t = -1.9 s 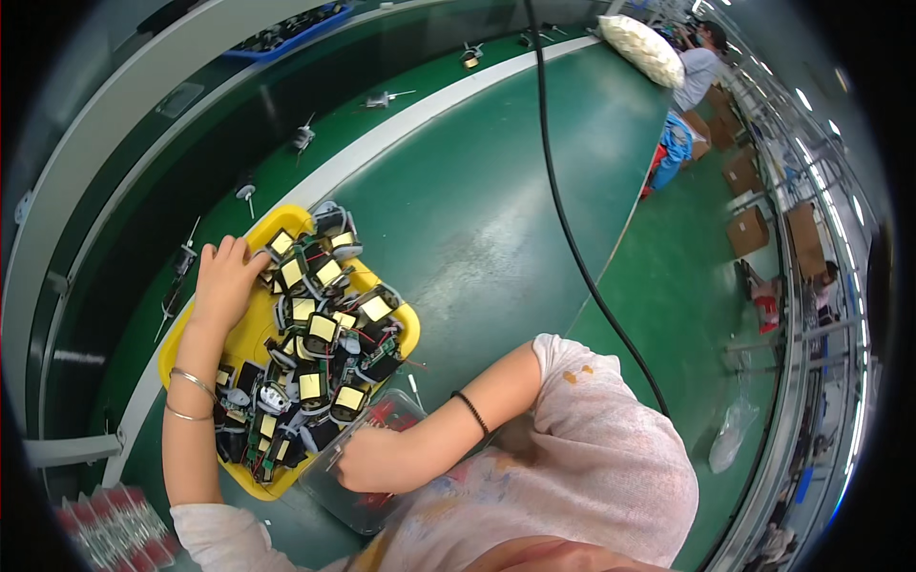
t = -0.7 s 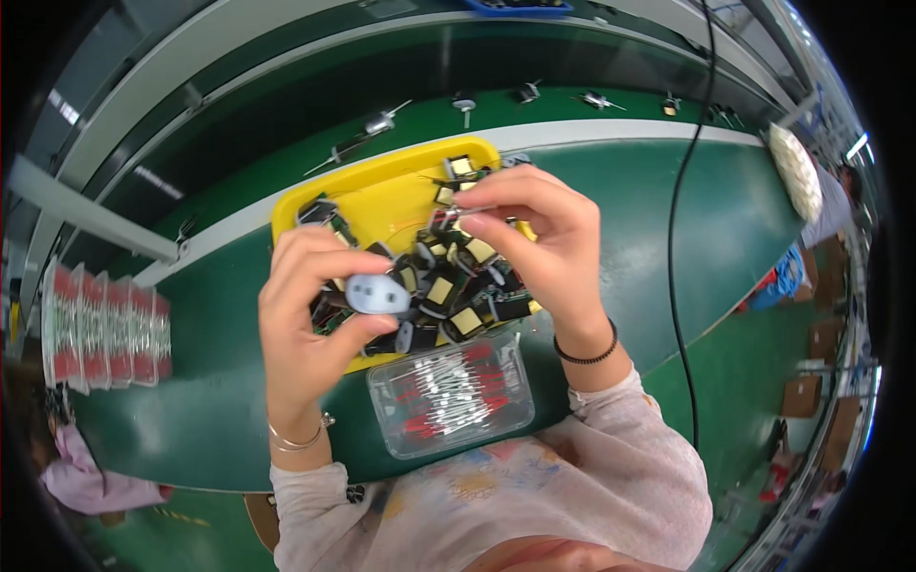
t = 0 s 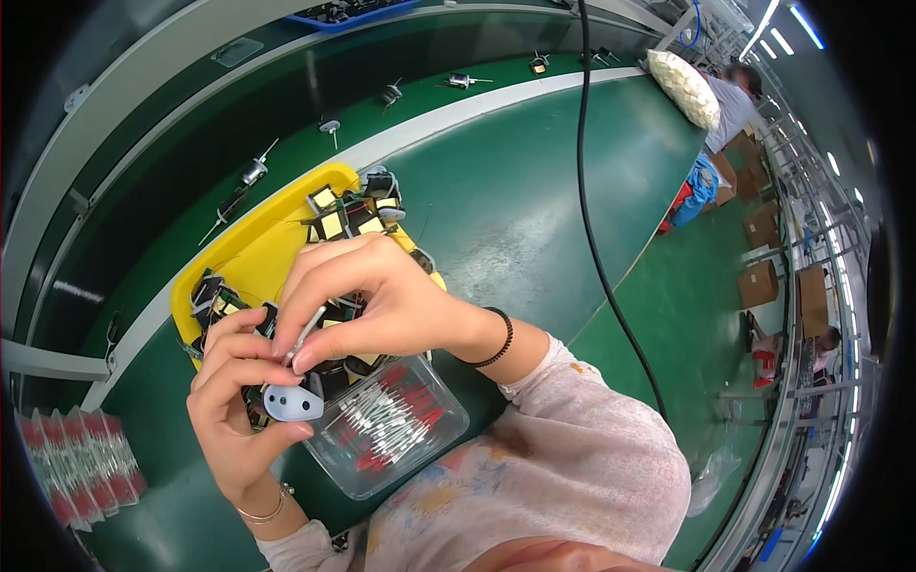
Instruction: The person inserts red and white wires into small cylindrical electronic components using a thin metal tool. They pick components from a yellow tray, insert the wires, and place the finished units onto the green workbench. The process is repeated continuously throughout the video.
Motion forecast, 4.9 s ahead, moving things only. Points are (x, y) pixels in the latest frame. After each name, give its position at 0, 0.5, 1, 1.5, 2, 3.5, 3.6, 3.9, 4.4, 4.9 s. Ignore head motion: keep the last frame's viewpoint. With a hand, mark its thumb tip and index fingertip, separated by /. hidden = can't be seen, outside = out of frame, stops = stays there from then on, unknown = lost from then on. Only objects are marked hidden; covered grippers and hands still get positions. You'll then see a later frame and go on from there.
black battery module with grey cap: (291, 402) (299, 386) (280, 358) (288, 363) (279, 365) (267, 369) (268, 367) (285, 385) (290, 387) (233, 335)
metal rod with red wires: (303, 336) (383, 246) (367, 324) (375, 308) (366, 375) (308, 350) (306, 345) (315, 359) (325, 357) (278, 253)
left hand: (328, 437)/(288, 375) (328, 408)/(295, 359) (309, 361)/(252, 337) (316, 366)/(260, 348) (308, 364)/(250, 347) (307, 383)/(255, 352) (306, 382)/(255, 352) (306, 390)/(277, 376) (304, 390)/(284, 383) (245, 337)/(235, 325)
right hand: (307, 367)/(290, 345) (360, 276)/(350, 240) (333, 348)/(337, 315) (350, 324)/(348, 295) (337, 378)/(329, 358) (327, 350)/(304, 341) (330, 348)/(307, 340) (348, 378)/(318, 360) (334, 357)/(314, 364) (253, 296)/(249, 280)

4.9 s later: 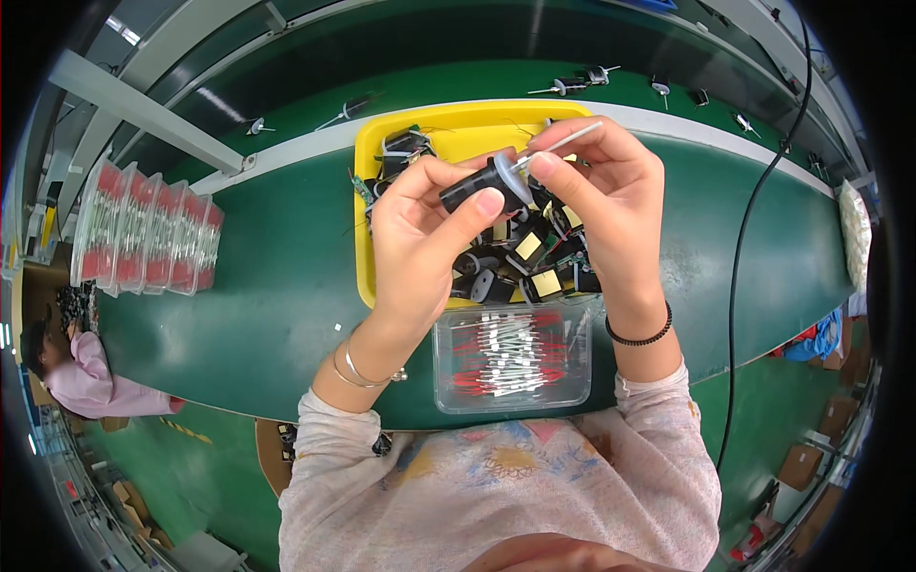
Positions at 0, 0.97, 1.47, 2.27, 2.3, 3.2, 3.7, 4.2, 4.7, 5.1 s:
black battery module with grey cap: (484, 186) (580, 74) stops
metal rod with red wires: (555, 146) (598, 69) stops
black battery module with grey cap: hidden (580, 145) (493, 113) (468, 218) (484, 229) (517, 210) (523, 224) (521, 226) (515, 218) (515, 219)
metal rod with red wires: hidden hidden (533, 328) (588, 172) (592, 173) (652, 249) (645, 219) (643, 232) (622, 257) (617, 266)
left hand: (496, 195)/(485, 179) (549, 159)/(566, 166) (509, 130)/(505, 100) (489, 256)/(487, 182) (501, 267)/(496, 196) (529, 243)/(511, 184) (530, 248)/(518, 199) (529, 247)/(516, 199) (526, 241)/(503, 192) (525, 242)/(502, 193)
right hand: (537, 165)/(538, 148) (496, 388)/(491, 374) (539, 347)/(533, 328) (582, 187)/(585, 134) (582, 187)/(585, 137) (617, 256)/(652, 226) (618, 229)/(631, 208) (609, 243)/(628, 214) (580, 263)/(603, 232) (575, 266)/(602, 240)

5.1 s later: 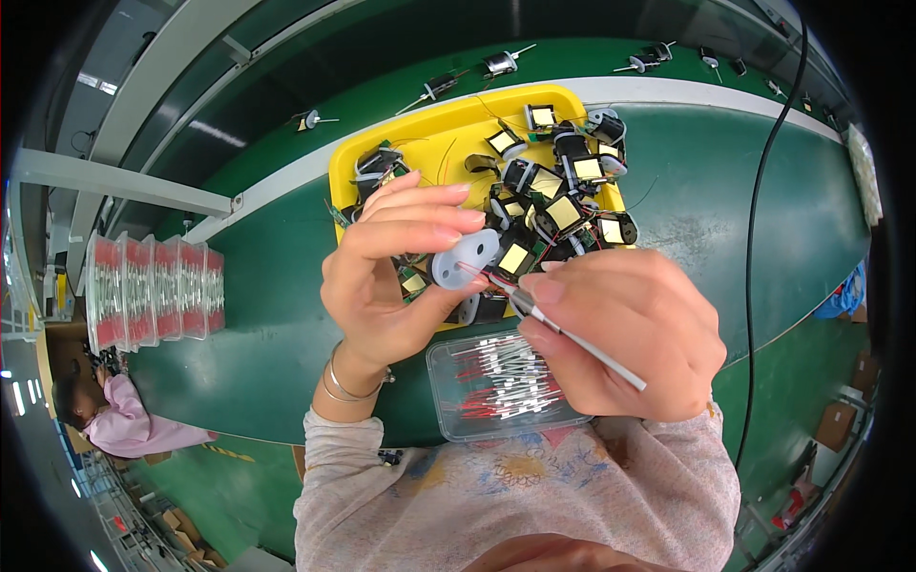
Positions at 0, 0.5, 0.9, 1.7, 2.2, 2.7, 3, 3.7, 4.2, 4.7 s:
black battery module with grey cap: (464, 259) (463, 262) (463, 281) (458, 317) (435, 253) (425, 219) (370, 105) (412, 84) stops
metal rod with red wires: (561, 330) (561, 343) (535, 307) (500, 317) (513, 229) (461, 190) (390, 83) (406, 68) stops
black battery module with grey cap: (479, 163) (479, 163) (479, 163) (479, 163) (479, 163) (479, 163) (479, 163) (478, 159) (431, 136) (435, 195)
left hand: (488, 274)/(443, 234) (484, 277)/(439, 237) (492, 300)/(470, 251) (479, 331)/(449, 296) (463, 266)/(433, 245) (448, 231)/(424, 215) (380, 101)/(371, 100) (456, 165)/(479, 152) (411, 139)/(417, 114) (439, 236)/(442, 179)
right hand: (538, 304)/(550, 289) (533, 313)/(549, 299) (522, 300)/(517, 275) (546, 316)/(524, 303) (522, 236)/(516, 177) (475, 195)/(477, 172) (576, 136)/(588, 73) (510, 380)/(502, 369) (510, 400)/(504, 388) (546, 278)/(513, 163)

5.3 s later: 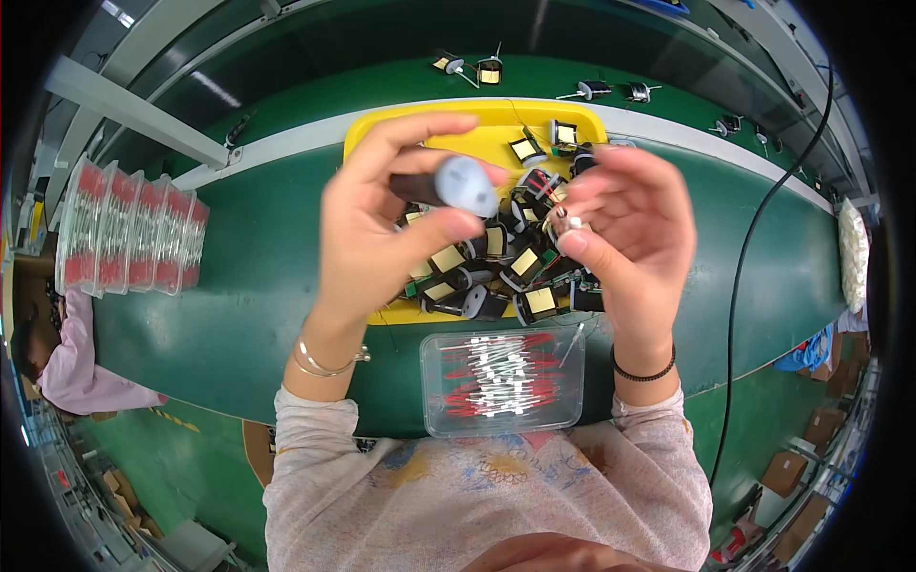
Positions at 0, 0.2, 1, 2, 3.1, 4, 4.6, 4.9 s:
black battery module with grey cap: (455, 186) (409, 228) (504, 266) (499, 301) (574, 272) (594, 273) (596, 279) (600, 281)
metal rod with red wires: (568, 220) (564, 213) (582, 212) (604, 260) (653, 295) (591, 336) (582, 321) (579, 328)
left hand: (476, 225)/(462, 151) (425, 297)/(425, 193) (505, 307)/(511, 246) (514, 365)/(528, 294) (532, 320)/(503, 237) (522, 310)/(490, 235) (520, 315)/(478, 236) (522, 318)/(478, 240)
right hand: (571, 237)/(599, 153) (562, 236)/(568, 203) (555, 223)/(569, 185) (577, 265)/(590, 246) (615, 293)/(657, 273) (581, 326)/(628, 332) (574, 325)/(624, 334) (571, 334)/(620, 343)

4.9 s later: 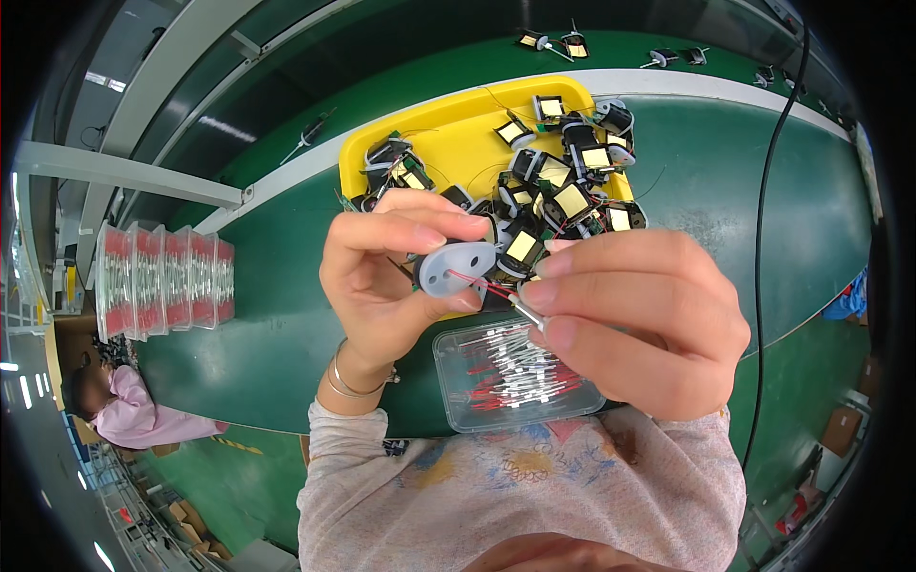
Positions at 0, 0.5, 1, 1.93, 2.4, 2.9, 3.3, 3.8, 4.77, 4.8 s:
black battery module with grey cap: (454, 269) (457, 269) (461, 254) (447, 303) (452, 242) (468, 207) (505, 167) (451, 65) (418, 54) (418, 54)
metal rod with red wires: (530, 313) (523, 320) (499, 255) (503, 239) (505, 232) (536, 170) (579, 136) (475, 45) (446, 40) (446, 40)
black battery module with grey cap: hidden hidden hidden (794, 207) (794, 207) (794, 207) (794, 207) (775, 193) (443, 203) (447, 203)
metal rod with red wires: hidden hidden hidden (787, 174) (787, 174) (787, 174) (787, 174) (776, 171) (476, 171) (486, 183)
left hand: (492, 308)/(423, 240) (495, 304)/(426, 240) (497, 295)/(451, 230) (484, 309)/(454, 279) (461, 259)/(429, 238) (461, 228)/(439, 209) (504, 176)/(492, 158) (462, 46)/(446, 40) (469, 228)/(447, 188) (465, 225)/(446, 187)
right hand: (534, 319)/(566, 326) (532, 320)/(551, 316) (533, 264)/(528, 248) (544, 285)/(521, 279) (508, 239)/(507, 232) (516, 191)/(508, 144) (564, 151)/(559, 131) (757, 178)/(793, 180) (500, 206)/(504, 157) (502, 205)/(506, 162)

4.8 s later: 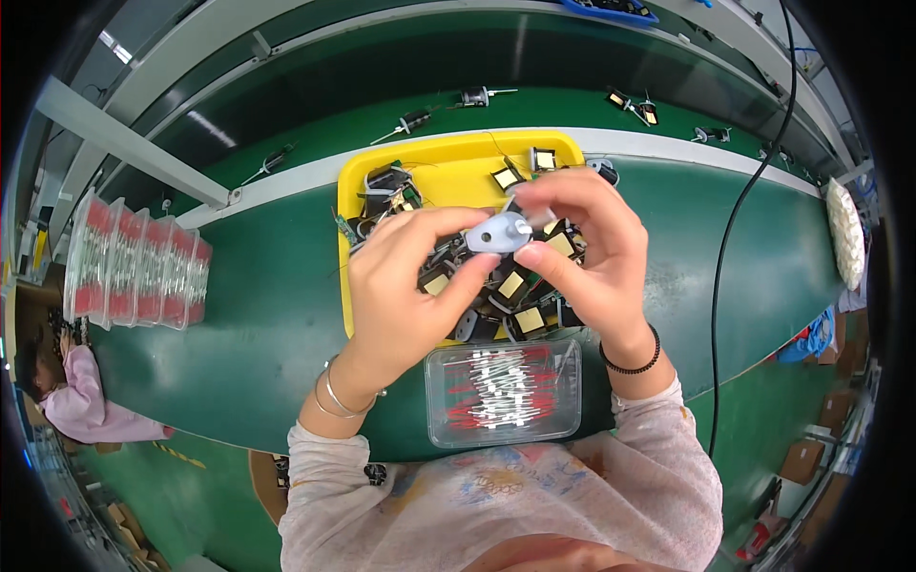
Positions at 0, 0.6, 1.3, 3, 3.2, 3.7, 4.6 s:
black battery module with grey cap: (498, 235) (495, 261) (509, 280) (509, 308) (499, 313) (515, 318) (503, 323)
metal rod with red wires: (531, 223) (542, 199) (550, 241) (565, 230) stops
left hand: (482, 257)/(472, 220) (462, 218)/(494, 237) (502, 297)/(536, 245) (526, 343)/(523, 289) (510, 337)/(524, 295) (531, 348)/(532, 298) (514, 367)/(516, 305)
right hand: (521, 243)/(531, 207) (540, 216)/(522, 214) (537, 271)/(528, 255) (549, 243)/(554, 222) (546, 253)/(546, 228) (552, 249)/(558, 235) (569, 236)/(560, 220)

